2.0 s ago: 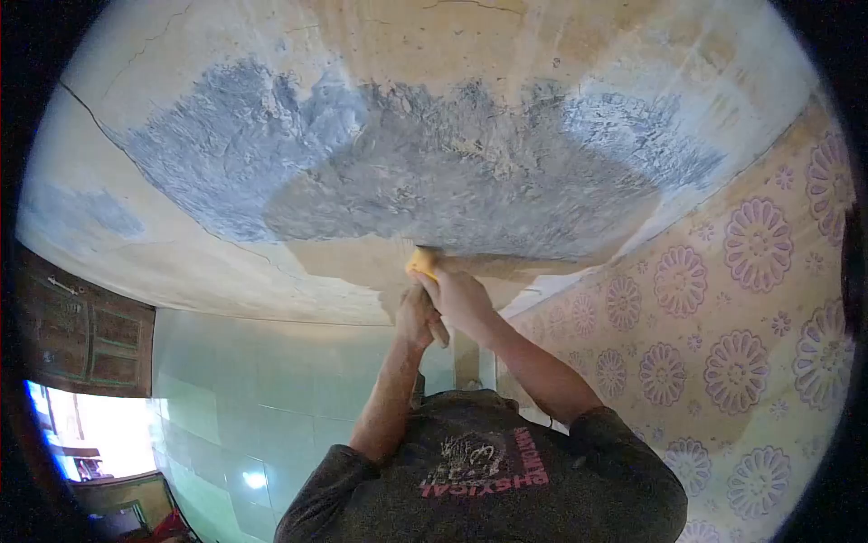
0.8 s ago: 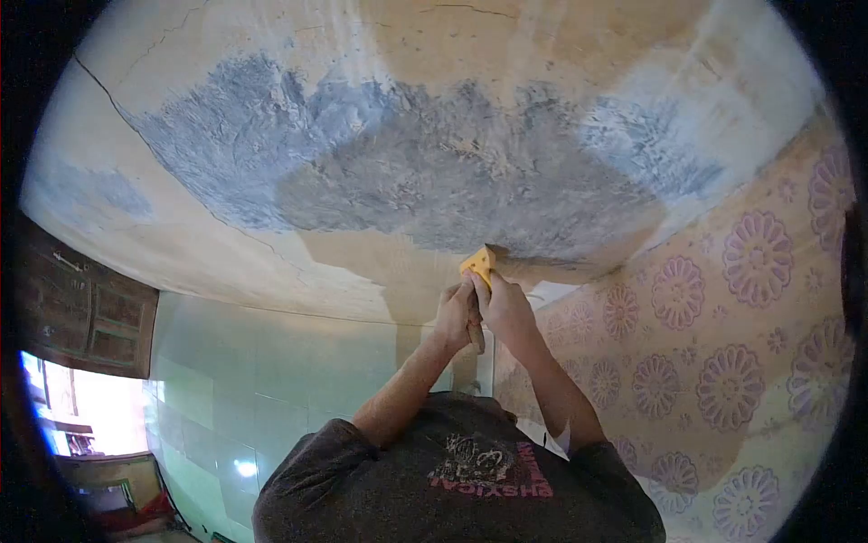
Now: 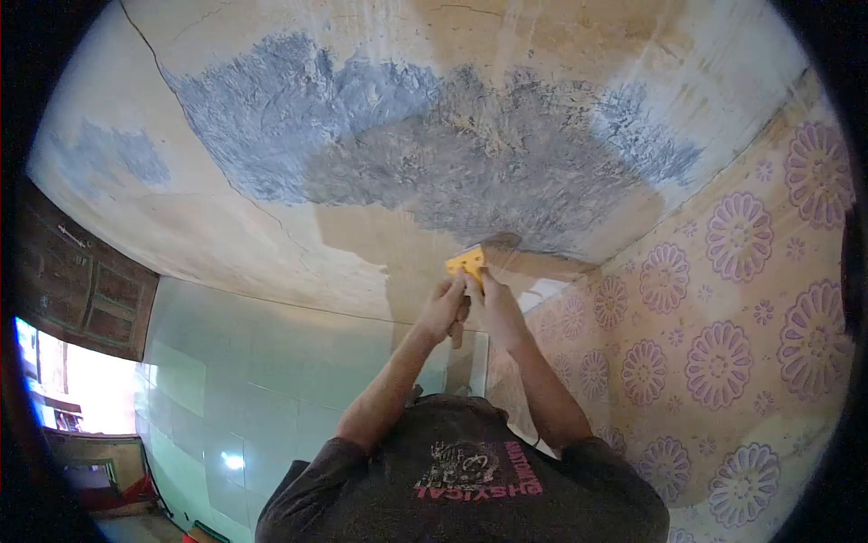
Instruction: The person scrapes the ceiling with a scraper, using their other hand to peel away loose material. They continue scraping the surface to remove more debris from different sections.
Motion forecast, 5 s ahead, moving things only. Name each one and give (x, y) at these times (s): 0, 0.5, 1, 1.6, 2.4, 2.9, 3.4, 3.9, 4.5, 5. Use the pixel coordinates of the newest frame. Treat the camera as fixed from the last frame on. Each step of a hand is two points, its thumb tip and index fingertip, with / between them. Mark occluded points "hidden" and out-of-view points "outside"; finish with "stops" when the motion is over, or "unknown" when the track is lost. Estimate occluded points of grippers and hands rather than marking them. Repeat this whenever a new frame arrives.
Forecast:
yellow scraper: (469, 265) (480, 251) (461, 249) (416, 252) (463, 258) (463, 256) (461, 253) (471, 236) (440, 246) (438, 229)
folded piece of sandpaper: (458, 327) (472, 315) (452, 313) (397, 316) (434, 314) (435, 310) (435, 307) (435, 302) (418, 307) (428, 294)
left hand: (460, 270)/(469, 293) (470, 263)/(482, 274) (452, 265)/(462, 276) (405, 255)/(413, 278) (454, 262)/(451, 274) (452, 259)/(448, 274) (451, 255)/(444, 269) (459, 243)/(455, 262) (424, 249)/(433, 272) (425, 237)/(437, 261)
right hand: (469, 278)/(475, 277) (476, 263)/(485, 269) (454, 259)/(461, 260) (412, 262)/(407, 265) (463, 261)/(445, 272) (466, 257)/(445, 270) (462, 259)/(440, 268) (470, 242)/(459, 263) (437, 259)/(431, 265) (434, 243)/(438, 249)

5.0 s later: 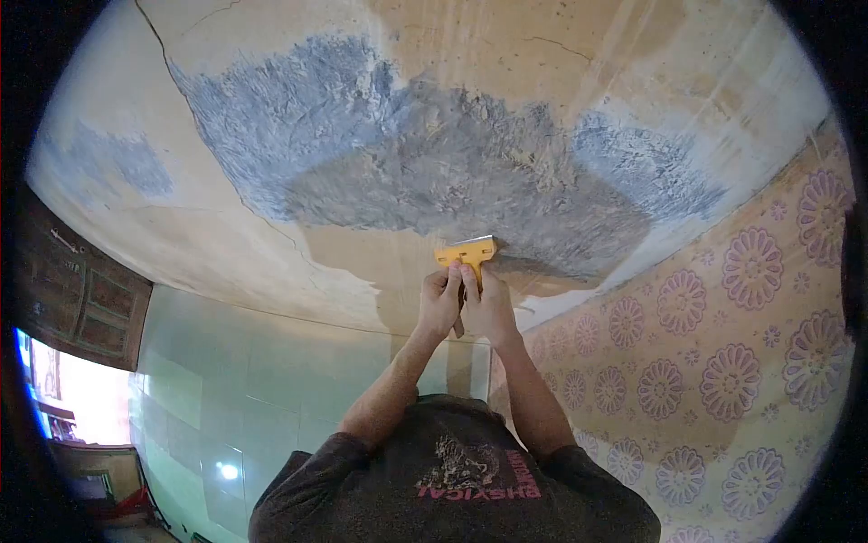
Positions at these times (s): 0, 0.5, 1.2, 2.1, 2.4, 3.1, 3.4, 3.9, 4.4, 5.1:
yellow scraper: (469, 255) (423, 241) (429, 240) (450, 240) (462, 241) (460, 242) (436, 239) (453, 240) stops
folded piece of sandpaper: (458, 320) (429, 314) (442, 312) (450, 321) (464, 317) (469, 318) (455, 314) (466, 317) (459, 318) (457, 315)
left hand: (456, 263)/(467, 287) (405, 250)/(431, 271) (424, 254)/(449, 264) (429, 248)/(457, 267) (444, 249)/(469, 272) (443, 252)/(472, 270) (430, 250)/(457, 261) (446, 252)/(471, 265) (429, 258)/(455, 256) (435, 249)/(461, 267)
right hand: (466, 270)/(467, 275) (424, 265)/(431, 268) (430, 261)/(440, 259) (447, 266)/(454, 266) (461, 263)/(469, 265) (459, 267)/(470, 272) (438, 258)/(455, 270) (451, 261)/(470, 275) (443, 260)/(459, 272) (440, 257)/(453, 268)

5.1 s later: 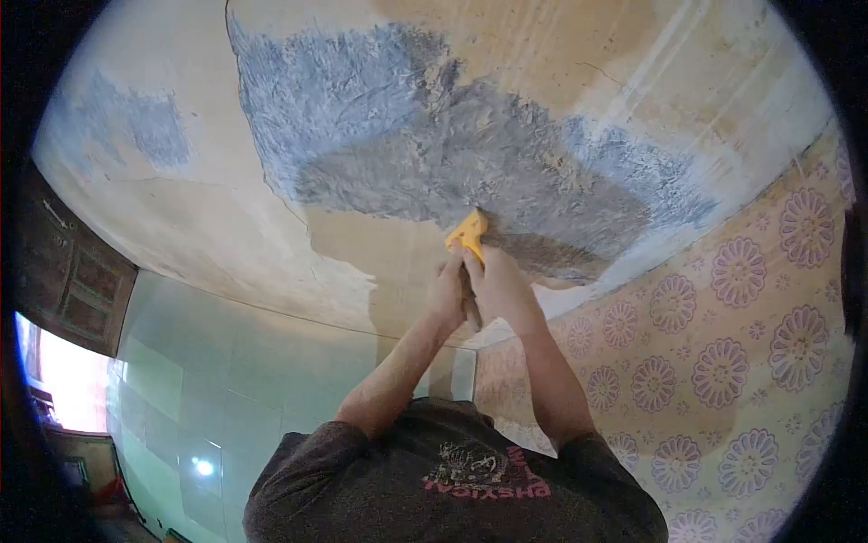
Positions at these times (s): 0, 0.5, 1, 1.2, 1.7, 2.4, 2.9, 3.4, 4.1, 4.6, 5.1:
yellow scraper: (469, 233) (469, 236) (416, 256) (396, 301) (452, 353) (540, 386) (540, 404) (542, 413) (549, 411) (561, 377) (604, 299)
folded piece of sandpaper: (471, 307) (464, 309) (410, 317) (390, 348) (395, 363) (388, 195) (536, 263) (552, 223) (556, 268) (533, 294) (532, 298)
left hand: (453, 242)/(476, 261) (454, 244)/(472, 269) (403, 259)/(416, 285) (387, 304)/(397, 321) (394, 323)/(403, 325) (410, 178)/(401, 190) (527, 275)/(543, 275) (531, 241)/(553, 229) (538, 284)/(558, 282) (527, 309)/(537, 303) (544, 298)/(542, 284)
right hand: (462, 248)/(470, 261) (467, 257)/(473, 267) (411, 267)/(414, 277) (393, 309)/(395, 318) (434, 365)/(436, 367) (513, 398)/(517, 405) (518, 416)/(521, 424) (527, 421)/(522, 427) (536, 419)/(529, 426) (556, 389)/(547, 393) (599, 314)/(610, 307)

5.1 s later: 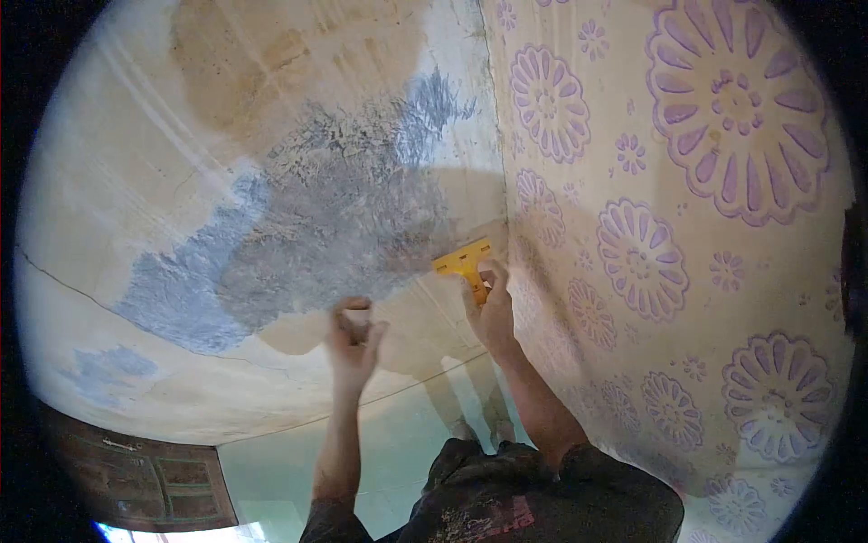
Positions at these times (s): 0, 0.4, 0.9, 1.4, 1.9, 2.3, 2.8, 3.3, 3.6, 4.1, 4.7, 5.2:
yellow scraper: (467, 262) (451, 246) (456, 254) (457, 235) (446, 219) (446, 220) (443, 219) (439, 231) (443, 220) (453, 211) (451, 203) (451, 185)
folded piece of sandpaper: (357, 327) (268, 249) (279, 235) (282, 236) (282, 236) (283, 234) (284, 236) (284, 234) (283, 236) stops
left hand: (373, 318)/(359, 308) (270, 233)/(250, 231) (273, 234)/(258, 213) (278, 233)/(264, 212) (278, 234)/(264, 213) (278, 233)/(264, 213) (279, 236)/(265, 214) (277, 237)/(264, 216) (278, 235)/(264, 214) (279, 236)/(267, 216) stops
right hand: (470, 281)/(482, 263) (450, 270)/(446, 243) (454, 268)/(452, 241) (449, 267)/(447, 239) (440, 250)/(433, 217) (446, 250)/(433, 215) (437, 248)/(427, 211) (435, 253)/(429, 217) (436, 248)/(429, 212) (448, 235)/(442, 197) (443, 222)/(442, 190) (447, 210)/(441, 172)

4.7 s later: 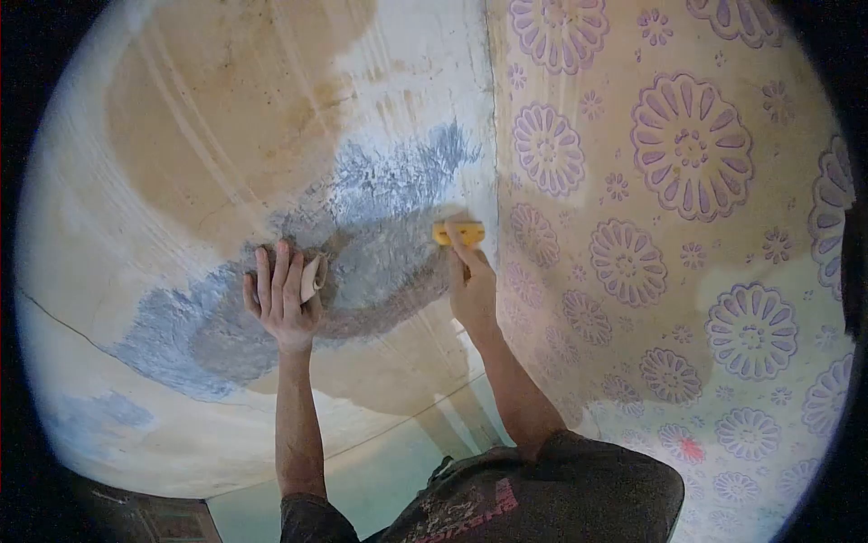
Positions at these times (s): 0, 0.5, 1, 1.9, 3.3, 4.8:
yellow scraper: (460, 236) (462, 221) (463, 222) (427, 189) (387, 192) (404, 215)
folded piece of sandpaper: (313, 276) (313, 278) (315, 281) (314, 289) (251, 328) (256, 338)
left hand: (304, 274)/(297, 255) (308, 273)/(299, 257) (310, 276)/(300, 257) (313, 284)/(299, 264) (255, 302)/(237, 292) (256, 311)/(242, 298)
right hand: (454, 253)/(452, 225) (459, 242)/(455, 209) (459, 242)/(454, 208) (422, 204)/(408, 171) (384, 209)/(368, 173) (402, 239)/(393, 213)

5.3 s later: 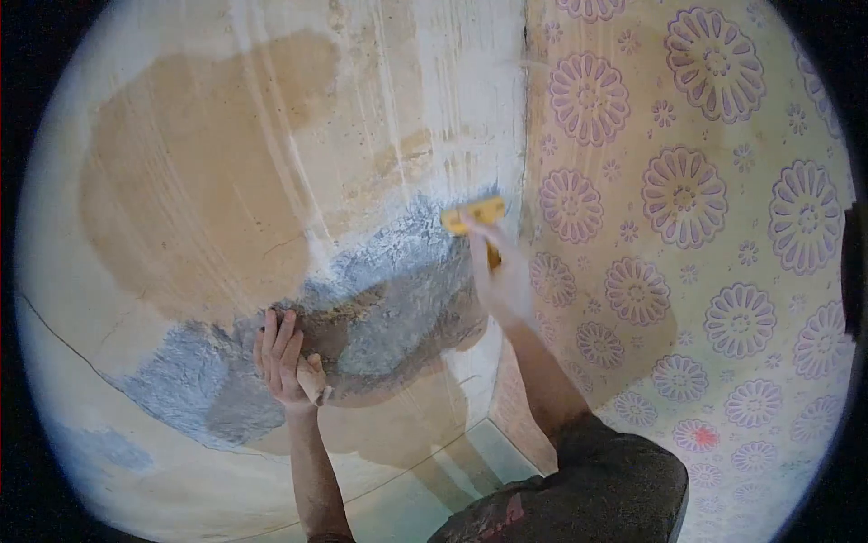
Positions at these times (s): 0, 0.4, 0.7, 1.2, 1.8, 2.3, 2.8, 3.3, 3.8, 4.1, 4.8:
yellow scraper: (476, 219) (479, 204) (478, 194) (481, 199) (484, 200) (486, 197) (484, 176) (478, 168) (478, 206) (481, 175) (494, 226)
right hand: (476, 244)/(469, 223) (481, 220)/(472, 201) (482, 218)/(473, 199) (484, 220)/(474, 203) (485, 221)/(477, 202) (486, 218)/(478, 200) (485, 201)/(478, 181) (478, 203)/(471, 183) (480, 227)/(472, 204) (481, 208)/(475, 188) (497, 229)/(489, 211)

